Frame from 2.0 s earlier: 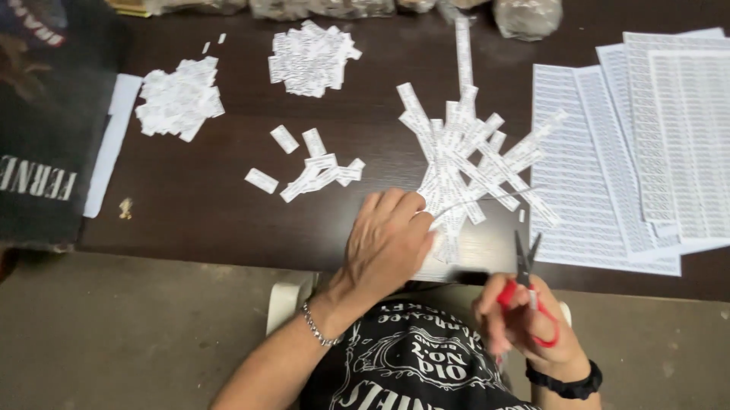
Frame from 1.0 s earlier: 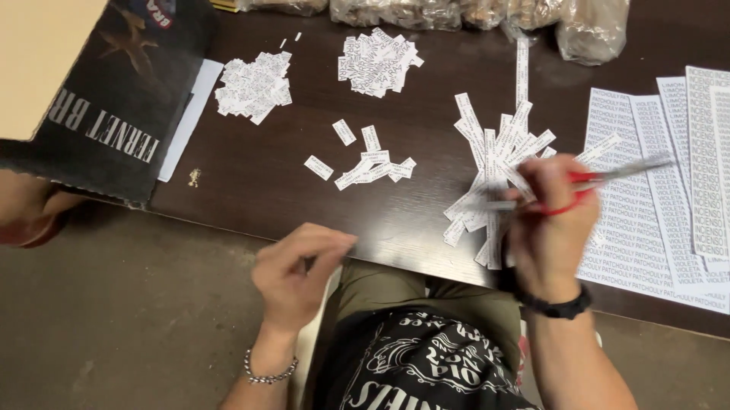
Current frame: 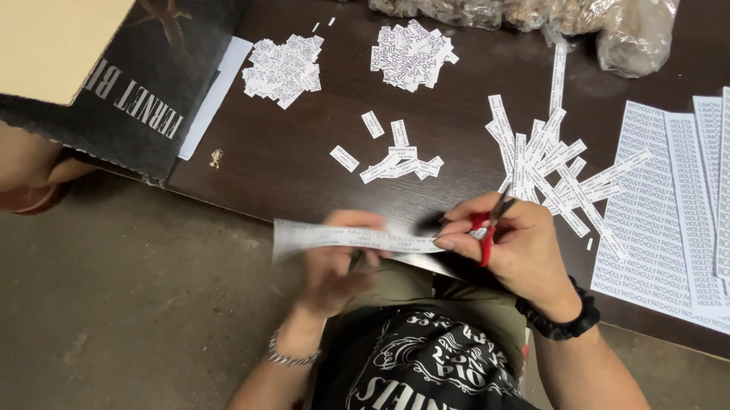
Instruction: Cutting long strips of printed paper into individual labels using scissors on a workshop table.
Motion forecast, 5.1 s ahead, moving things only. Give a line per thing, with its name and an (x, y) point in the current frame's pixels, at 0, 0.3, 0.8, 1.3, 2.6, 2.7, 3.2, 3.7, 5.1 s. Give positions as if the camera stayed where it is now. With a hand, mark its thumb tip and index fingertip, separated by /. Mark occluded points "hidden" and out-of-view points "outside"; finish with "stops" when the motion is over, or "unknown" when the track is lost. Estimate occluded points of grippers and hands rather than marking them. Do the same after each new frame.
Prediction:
red-handled scissors: (490, 222) (497, 203) (424, 244) (423, 236) (472, 204) (443, 223) (419, 232) (418, 225) (419, 235)
printed paper strip: (363, 239) (350, 214) (355, 207) (356, 214) (335, 204) (329, 194) (371, 201) (352, 204) (393, 202)
left hand: (377, 283)/(376, 219) (409, 218)/(399, 237) (412, 202)/(407, 220) (417, 200)/(412, 209) (371, 199)/(372, 223) (361, 185)/(363, 205) (408, 197)/(407, 203) (401, 189)/(402, 195) (415, 200)/(412, 213)
right hand: (438, 246)/(448, 218) (441, 225)/(453, 197) (395, 278)/(394, 251) (390, 266)/(398, 261) (430, 219)/(434, 196) (418, 257)/(413, 224) (386, 261)/(398, 257) (388, 250)/(390, 245) (389, 266)/(399, 260)

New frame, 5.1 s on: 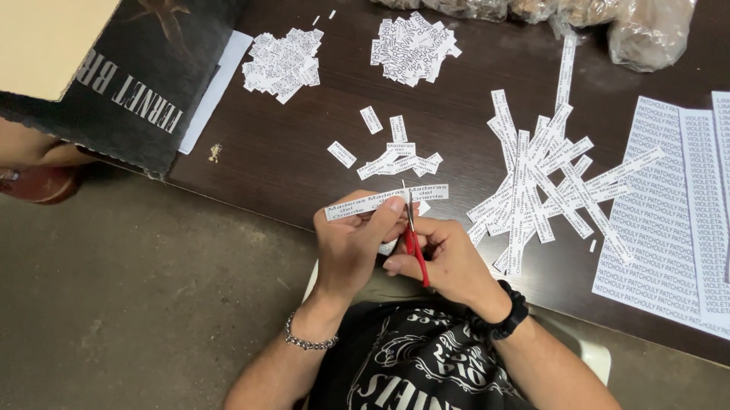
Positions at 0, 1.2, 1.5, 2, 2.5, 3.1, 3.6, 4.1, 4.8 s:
red-handled scissors: (412, 233) (480, 183) (408, 237) (408, 230) (411, 212) (625, 277) (614, 289) (623, 283) (536, 236)
printed paper strip: (386, 200) (380, 196) (389, 184) (402, 191) (377, 174) hidden hidden hidden hidden
printed paper strip: (519, 203) (519, 203) (519, 203) (519, 203) (519, 203) (519, 203) (519, 203) (535, 186) (471, 219)
left hand: (407, 199)/(405, 211) (372, 203)/(374, 211) (383, 187)/(387, 197) (396, 198)/(400, 209) (390, 180)/(393, 193) (451, 244)/(435, 217) (515, 298)/(522, 259) (514, 246)/(499, 270) (420, 202)/(423, 214)
right hand: (380, 265)/(392, 258) (428, 200)/(440, 180) (384, 273)/(382, 249) (374, 259)/(384, 254) (411, 211)/(393, 244) (660, 313)/(572, 300) (615, 308)/(554, 299) (613, 298)/(559, 289) (497, 235)/(499, 215)

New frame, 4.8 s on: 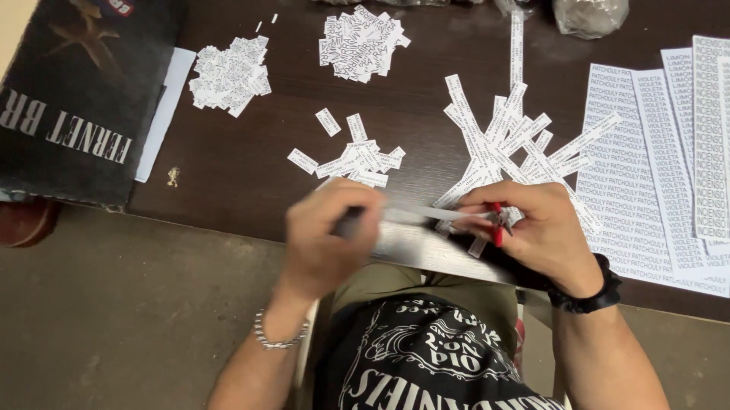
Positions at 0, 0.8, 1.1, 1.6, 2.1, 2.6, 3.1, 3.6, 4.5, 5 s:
red-handled scissors: (500, 220) (452, 261) (473, 207) (392, 228) (387, 221) (432, 173) (372, 226) (372, 221) (437, 169) (383, 225)
printed paper strip: (428, 213) (347, 222) (306, 196) (319, 201) (301, 203) (304, 218) (292, 189) (314, 197) (331, 196) (344, 184)
left hand: (378, 202)/(382, 213) (379, 227)/(410, 242) (359, 189)/(368, 204) (368, 192)/(383, 203) (363, 189)/(380, 197) (369, 199)/(373, 196) (327, 175)/(333, 189) (353, 184)/(354, 198) (349, 196)/(352, 201) (355, 186)/(358, 202)
right hand: (461, 224)/(462, 202) (435, 240)/(428, 226) (427, 234)/(435, 226) (363, 260)/(370, 247) (355, 255)/(363, 247) (381, 195)/(393, 168) (348, 260)/(344, 238) (343, 249)/(350, 243) (388, 190)/(401, 163) (358, 256)/(356, 234)

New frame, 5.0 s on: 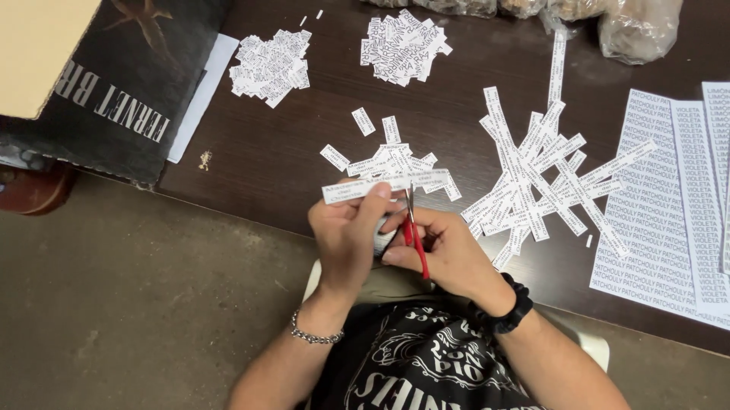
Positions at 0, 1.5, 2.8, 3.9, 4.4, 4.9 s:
red-handled scissors: (412, 230) (437, 221) (486, 250) (594, 283) (513, 215) (566, 187)
printed paper strip: (386, 186) (372, 175) hidden hidden hidden hidden
printed paper strip: hidden hidden hidden (543, 175) (479, 215) (419, 218)
left hand: (393, 188)/(393, 204) (366, 185)/(376, 198) (403, 209)/(369, 239) (475, 194)/(486, 186) (433, 263)/(432, 270) (331, 273)/(314, 268)
right hand: (385, 258)/(384, 236) (405, 249)/(402, 219) (517, 263)/(447, 284) (565, 303)/(532, 288) (466, 218)/(477, 214) (509, 185)/(521, 175)

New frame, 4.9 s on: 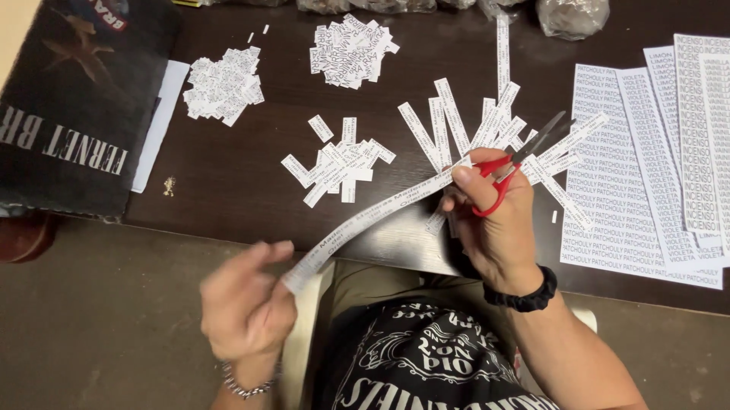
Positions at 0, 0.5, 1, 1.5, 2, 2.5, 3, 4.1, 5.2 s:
red-handled scissors: (511, 165) (447, 187) (381, 226) (379, 219) (425, 173) (371, 228) (369, 221) (392, 204) (416, 180)
printed paper strip: (376, 214) (304, 201) (312, 207) (308, 206) (312, 210) (316, 190) (321, 195) (305, 183) (338, 204)
left hand: (287, 280)/(270, 276) (331, 181)/(345, 199) (357, 192)/(357, 202) (349, 187)/(354, 196) (348, 198)/(348, 211) (332, 190)/(336, 203) (341, 187)/(344, 201) (310, 184)/(319, 194) (356, 201)/(360, 193)
right hand: (457, 170)/(468, 159) (406, 200)/(406, 192) (347, 254)/(353, 246) (351, 247)/(351, 238) (376, 197)/(389, 169) (348, 259)/(348, 242) (338, 252)/(349, 248) (365, 235)/(359, 206) (372, 198)/(382, 173)

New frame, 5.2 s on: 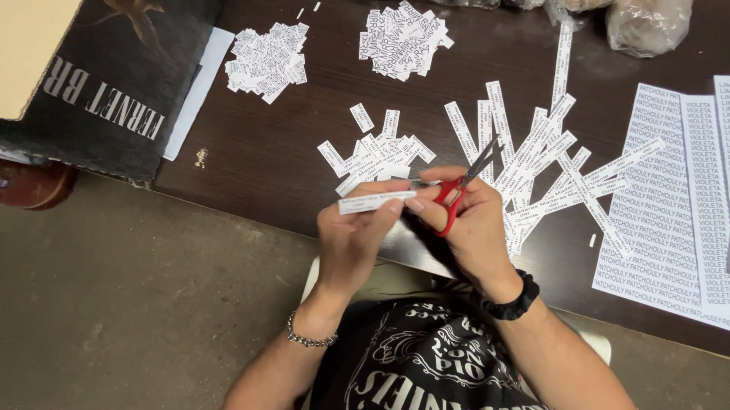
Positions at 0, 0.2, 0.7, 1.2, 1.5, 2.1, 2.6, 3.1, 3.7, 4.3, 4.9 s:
red-handled scissors: (461, 187) (475, 183) (407, 230) (406, 224) (433, 220) (606, 248) (644, 267) (636, 251) (567, 247) (571, 192) (517, 184)
printed paper strip: (378, 202) (389, 198) (403, 189) (382, 191) (378, 186) hidden hidden hidden hidden hidden hidden
printed paper strip: (486, 165) (486, 165) (486, 165) (486, 165) (486, 165) (486, 165) (486, 165) (486, 165) (484, 172) (465, 226) (359, 219)
left hand: (400, 202)/(404, 193) (382, 203)/(383, 199) (394, 195)/(396, 207) (391, 192)/(395, 201) (384, 183)/(379, 205) (455, 288)/(453, 233) (480, 250)/(458, 191) (490, 259)/(509, 226) (480, 212)/(495, 214) (414, 279)/(405, 286) (413, 228)/(409, 195)
right hand: (413, 200)/(424, 175) (424, 197)/(437, 170) (371, 257)/(378, 252) (375, 250)/(378, 249) (426, 208)/(408, 239) (624, 245)/(591, 246) (651, 267)/(631, 277) (611, 267)/(577, 248) (528, 263)/(517, 251) (507, 190)/(531, 199) (453, 183)/(463, 177)

